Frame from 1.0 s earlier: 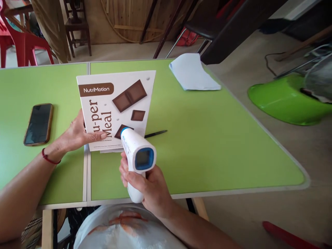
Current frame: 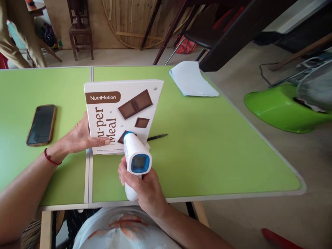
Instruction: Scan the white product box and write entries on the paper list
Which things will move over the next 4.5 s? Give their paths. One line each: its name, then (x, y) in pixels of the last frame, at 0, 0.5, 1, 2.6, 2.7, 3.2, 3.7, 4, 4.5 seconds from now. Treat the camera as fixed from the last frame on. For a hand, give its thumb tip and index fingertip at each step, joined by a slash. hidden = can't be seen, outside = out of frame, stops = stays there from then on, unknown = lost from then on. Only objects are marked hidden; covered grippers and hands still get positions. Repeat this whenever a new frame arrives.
white NutriMotion product box: (122, 116) (123, 116) (123, 116) (105, 94) (106, 90) stops
white and blue handheld scanner: (135, 160) (135, 161) (134, 161) (153, 117) (157, 118) stops
black pen: (157, 137) (157, 137) (157, 137) (157, 137) (157, 137) (190, 116) (179, 161) (176, 160) (175, 161)
left hand: (112, 144)/(111, 128) (113, 144)/(111, 128) (113, 143)/(111, 129) (101, 123)/(86, 100) (98, 122)/(69, 97) (122, 159)/(127, 151) (122, 160)/(131, 152) stops
right hand: (120, 172)/(123, 167) (120, 173)/(122, 171) (119, 172)/(122, 171) (156, 122)/(154, 116) (158, 129)/(153, 126) (160, 132)/(163, 133) (145, 152)/(149, 153) (143, 151)/(148, 156) (141, 152)/(146, 157)

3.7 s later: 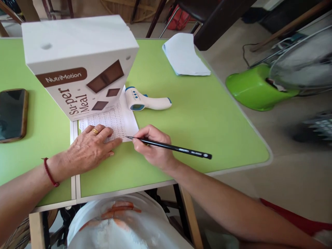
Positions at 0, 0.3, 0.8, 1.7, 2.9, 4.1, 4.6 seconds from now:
black pen: (170, 147) (167, 146) (165, 147) (167, 147) (170, 145) (169, 147) (159, 140)
left hand: (111, 150)/(120, 141) (112, 150)/(120, 141) (112, 151)/(119, 141) (112, 153)/(120, 141) (113, 154)/(120, 141) (112, 153)/(120, 141) (115, 154)/(112, 144)
right hand: (134, 140)/(138, 140) (132, 139)/(137, 144) (130, 140)/(136, 145) (133, 140)/(137, 146) (135, 139)/(139, 143) (134, 140)/(140, 144) (164, 129)/(157, 131)

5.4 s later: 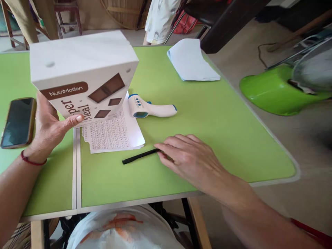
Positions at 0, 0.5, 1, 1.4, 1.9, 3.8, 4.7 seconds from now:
white NutriMotion product box: (85, 80) (84, 82) (109, 119) (122, 140) (120, 139) (75, 88) (61, 76)
white and blue handheld scanner: (149, 109) (144, 108) (247, 59) hidden (162, 181) (209, 113) (179, 116)
black pen: (142, 156) (142, 148) (142, 148) (142, 148) (142, 148) (142, 148) (126, 137)
left hand: (93, 120)/(78, 95) (86, 117)/(74, 95) (98, 141)/(97, 121) (105, 167)/(110, 139) (103, 172)/(112, 139) (74, 135)/(70, 106) (77, 112)/(65, 91)
right hand: (161, 148)/(158, 152) (148, 115)/(139, 99) (199, 96)/(203, 81) unknown

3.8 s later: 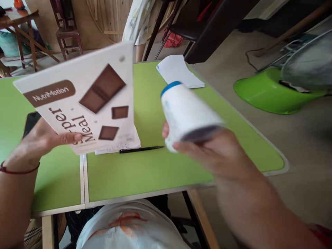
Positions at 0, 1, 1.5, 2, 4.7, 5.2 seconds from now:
white NutriMotion product box: (86, 102) (73, 93) (65, 82) (110, 96) stops
white and blue handheld scanner: (187, 116) (166, 119) stops
black pen: (142, 149) (126, 139) (121, 136) (148, 149) (168, 130) (171, 130)
handwritten paper list: (124, 144) (124, 144) (127, 163) (123, 166) stops
left hand: (86, 137)/(82, 116) (85, 121)/(75, 105) (82, 115)/(70, 100) (99, 119)/(85, 105) unknown

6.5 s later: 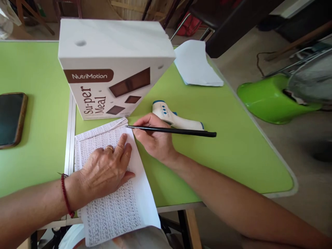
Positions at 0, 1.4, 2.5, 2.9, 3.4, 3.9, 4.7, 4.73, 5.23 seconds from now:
black pen: (171, 131) (158, 136) (160, 135) (161, 135) (161, 135) (160, 136) (164, 134) (165, 135) (163, 133)
right hand: (133, 130)/(136, 130) (128, 130)/(132, 136) (131, 130)/(134, 136) (131, 129)/(135, 135) (131, 130)/(135, 135) (131, 130)/(134, 136) (134, 128)/(136, 135) stops

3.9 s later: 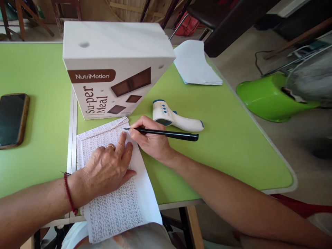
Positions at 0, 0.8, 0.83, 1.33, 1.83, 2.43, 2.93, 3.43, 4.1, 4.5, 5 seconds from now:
white NutriMotion product box: (116, 71) (116, 71) (116, 71) (116, 71) (116, 71) (116, 71) (116, 71) (112, 74) (117, 98) (114, 119) (114, 118)
white and blue handheld scanner: (175, 118) (175, 118) (175, 118) (175, 118) (175, 118) (175, 118) (175, 118) (175, 118) (164, 113) (200, 78) hidden
black pen: (161, 133) (165, 131) (166, 132) (164, 130) (165, 130) (163, 131) (146, 149) (123, 147) (110, 154) hidden hidden
left hand: (128, 169)/(128, 143) (128, 169)/(128, 144) (128, 169)/(128, 144) (127, 169)/(127, 146) (127, 169)/(127, 146) (127, 169)/(127, 145) (130, 158)/(126, 150) (104, 102)/(90, 76) (104, 113)/(101, 94) (93, 125)/(94, 109) (98, 127)/(93, 109)
right hand: (132, 129)/(135, 134) (135, 127)/(138, 133) (135, 127)/(138, 133) (134, 127)/(138, 133) (135, 127)/(138, 134) (134, 127)/(136, 133) (146, 125)/(140, 128) (138, 137)/(132, 136) (164, 126)/(165, 120) (180, 101)/(183, 89) unknown

